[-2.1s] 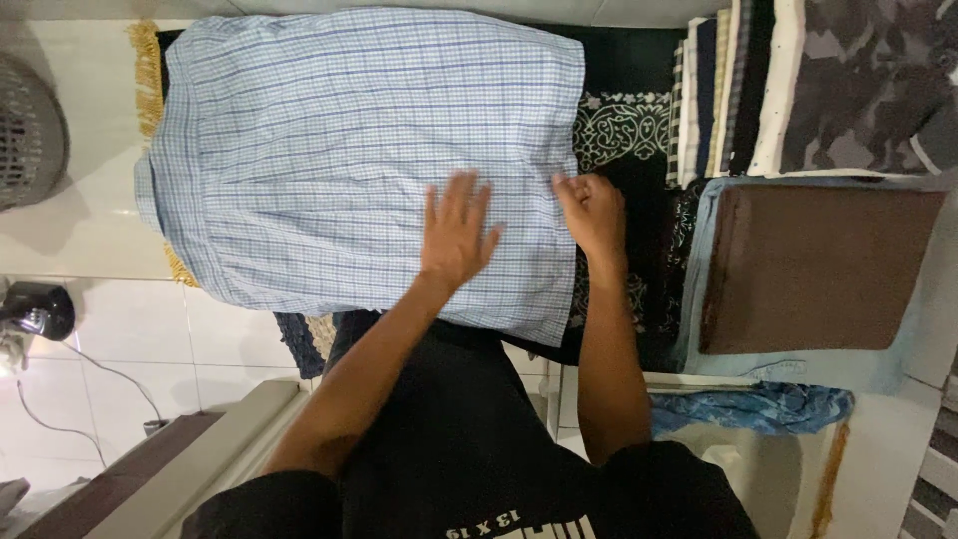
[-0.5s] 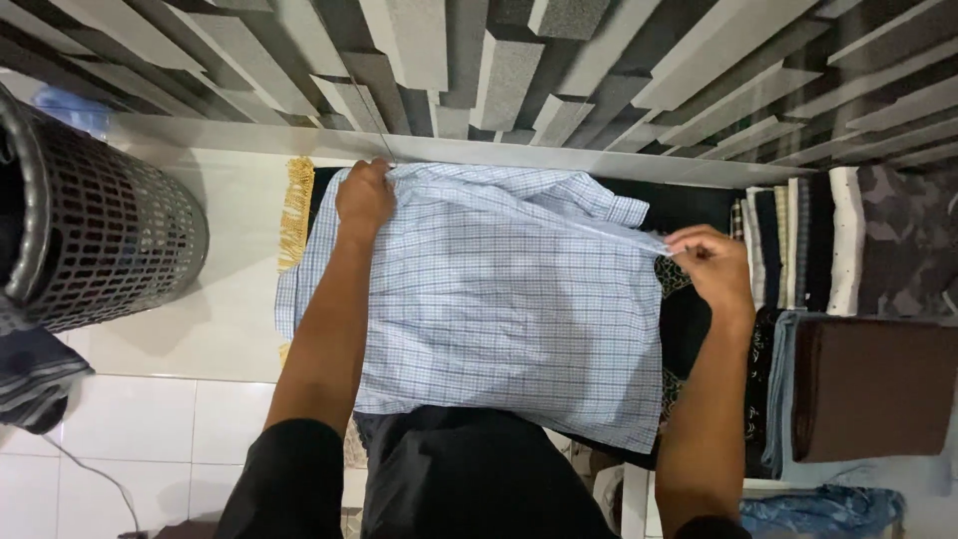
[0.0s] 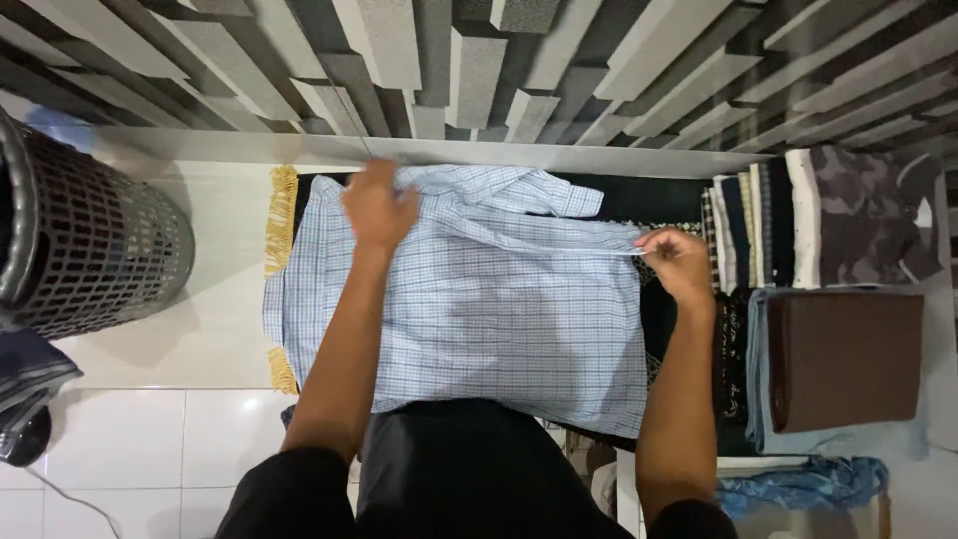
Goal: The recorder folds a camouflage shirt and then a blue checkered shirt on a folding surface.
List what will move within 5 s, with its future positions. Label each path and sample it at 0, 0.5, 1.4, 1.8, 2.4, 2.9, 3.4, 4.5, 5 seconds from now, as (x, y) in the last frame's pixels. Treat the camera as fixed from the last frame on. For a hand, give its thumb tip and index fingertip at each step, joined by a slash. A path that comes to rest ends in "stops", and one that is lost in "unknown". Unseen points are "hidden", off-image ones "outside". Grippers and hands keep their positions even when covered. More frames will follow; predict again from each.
blue checkered shirt: (464, 299) (472, 307) (463, 297) (464, 273) (472, 278) (470, 275) (464, 273) stops
left hand: (413, 190)/(397, 168) (368, 246)/(351, 224) (304, 161)/(263, 133) (335, 209)/(307, 196) (335, 174)/(325, 153) (332, 184)/(329, 183) (330, 219)/(322, 173) (383, 273)/(347, 243) (292, 275)/(278, 288)
right hand: (640, 250)/(645, 250) (642, 284)/(648, 283) (652, 188)/(670, 166) (611, 209)/(623, 210) (614, 171)/(624, 169) (643, 165)/(655, 166) (588, 214)/(615, 187) (511, 289)/(522, 257) (498, 290)/(507, 258)

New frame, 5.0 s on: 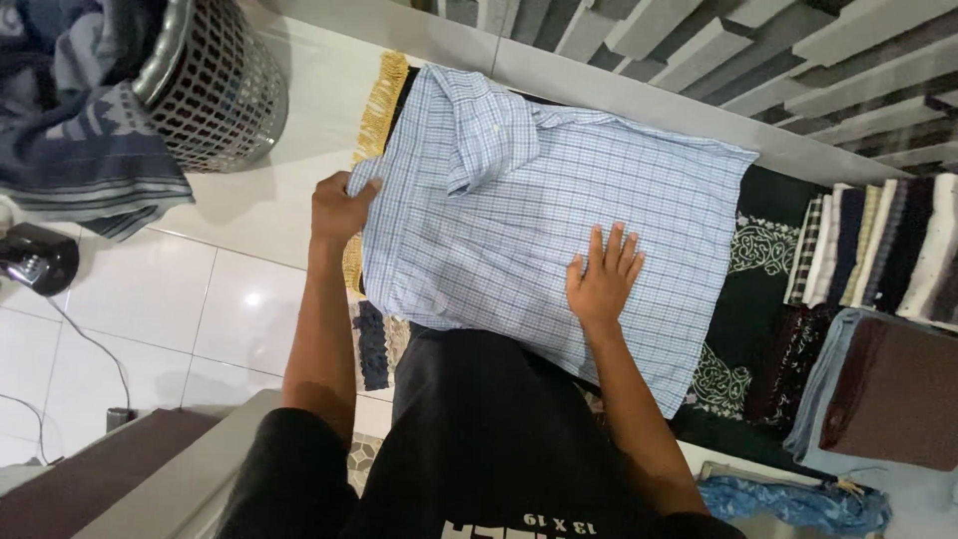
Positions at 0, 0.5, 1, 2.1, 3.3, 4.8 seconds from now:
blue checkered shirt: (546, 225) (556, 228) (556, 228) (558, 231) (593, 232) (576, 222)
left hand: (378, 181)/(359, 192) (401, 170)/(389, 144) (473, 214)/(446, 176) (394, 237)/(377, 231) (455, 233)/(457, 213) (394, 149)/(433, 166)
right hand: (576, 257)/(598, 227) (578, 257)/(598, 226) (517, 252)/(528, 222) (597, 257)/(598, 245) (494, 221)/(472, 229) (427, 243)/(442, 201)

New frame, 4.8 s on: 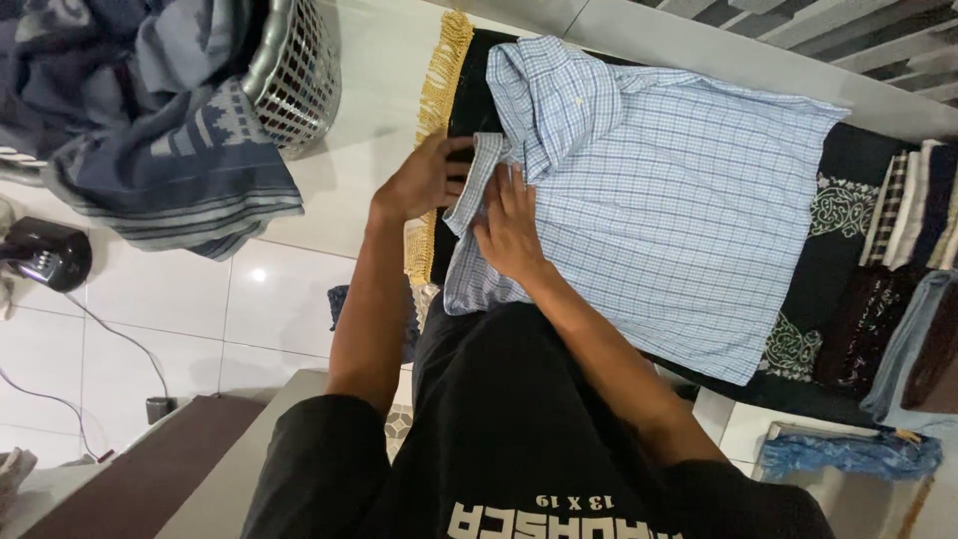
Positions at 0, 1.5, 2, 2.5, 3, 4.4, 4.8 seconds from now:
blue checkered shirt: (641, 195) (643, 184) (651, 197) (664, 189) stops
left hand: (442, 126)/(478, 141) (474, 105)/(470, 86) (472, 113)/(459, 81) (527, 196)/(506, 145) (570, 221)/(560, 183) (555, 216)/(530, 174) (478, 255)/(469, 217)
right hand: (476, 224)/(490, 179) (460, 209)/(487, 166) (489, 212)/(508, 174) (675, 241)/(699, 216) (623, 245)/(640, 214) (649, 225)/(675, 196) (734, 289)/(778, 270)

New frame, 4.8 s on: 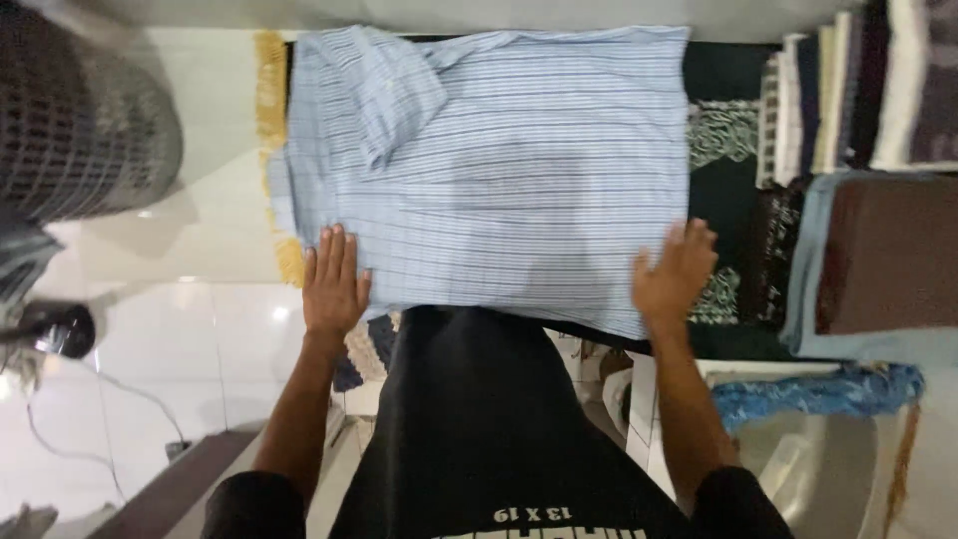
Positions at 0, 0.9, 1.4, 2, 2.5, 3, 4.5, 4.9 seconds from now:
blue checkered shirt: (486, 172) (472, 199) (471, 221) (465, 176) (495, 176) (473, 173) (472, 161) (474, 163)
left hand: (369, 271)/(348, 236) (306, 300)/(321, 303) (290, 309)/(309, 336) (348, 270)/(333, 287) (371, 266)/(345, 241) (320, 227)/(330, 222) (332, 175)/(312, 182) (325, 171)/(310, 175)
right hand: (639, 248)/(676, 220) (623, 329)/(635, 334) (637, 340)/(645, 332) (643, 222)/(640, 218) (683, 219)/(687, 211) (646, 217)/(645, 214) (665, 191)/(672, 191) (668, 175)/(681, 166)

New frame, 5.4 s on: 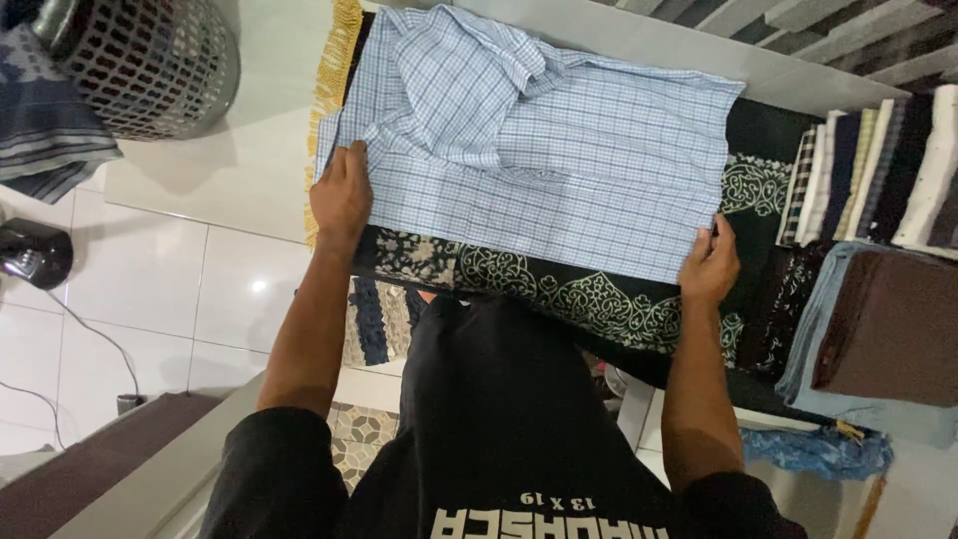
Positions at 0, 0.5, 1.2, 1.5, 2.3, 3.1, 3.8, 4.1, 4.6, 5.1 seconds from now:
blue checkered shirt: (531, 157) (523, 159) (521, 156) (523, 157) (536, 154) (536, 154) (551, 158) stops
left hand: (355, 163)/(358, 146) (381, 138)/(370, 138) (354, 210)/(336, 184) (387, 155)/(342, 121) (502, 223)/(498, 187) (525, 225)/(496, 185) (378, 207)/(367, 200) (384, 228)/(365, 204) (369, 223)/(351, 213) (377, 196)/(366, 189)
right hand: (703, 226)/(725, 213) (697, 219)/(728, 204) (682, 240)/(711, 225) (693, 220)/(724, 202) (555, 231)/(567, 202) (704, 219)/(733, 188) (723, 210)/(737, 203) (731, 204)/(755, 188) stops

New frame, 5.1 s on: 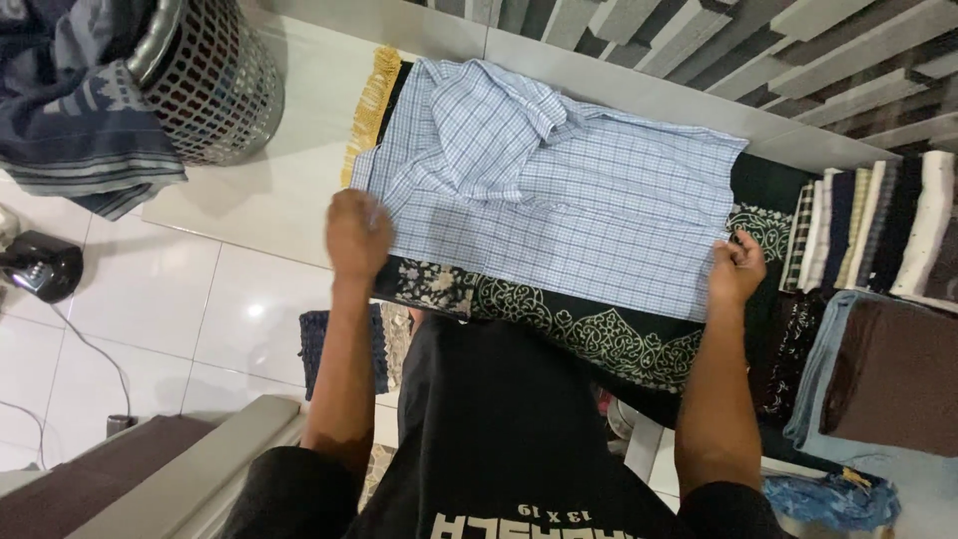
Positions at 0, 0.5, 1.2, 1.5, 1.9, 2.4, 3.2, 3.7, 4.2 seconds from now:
blue checkered shirt: (551, 192) (545, 193) (574, 187) (574, 187) (574, 187) (574, 187) (563, 187) stops
left hand: (378, 210)/(368, 201) (432, 153)/(418, 156) (501, 227)/(475, 191) (494, 214)/(452, 179) (487, 210)/(439, 181) (410, 250)/(394, 219) (391, 241)/(373, 242) (392, 232)/(379, 232) (485, 244)/(473, 202)
right hand: (719, 240)/(738, 230) (716, 243)/(739, 227) (543, 258)/(560, 223) (573, 256)/(590, 222) (686, 246)/(725, 226) (615, 242)/(637, 217) (613, 244)/(635, 217) (614, 244)/(637, 219) (570, 249)/(592, 220)

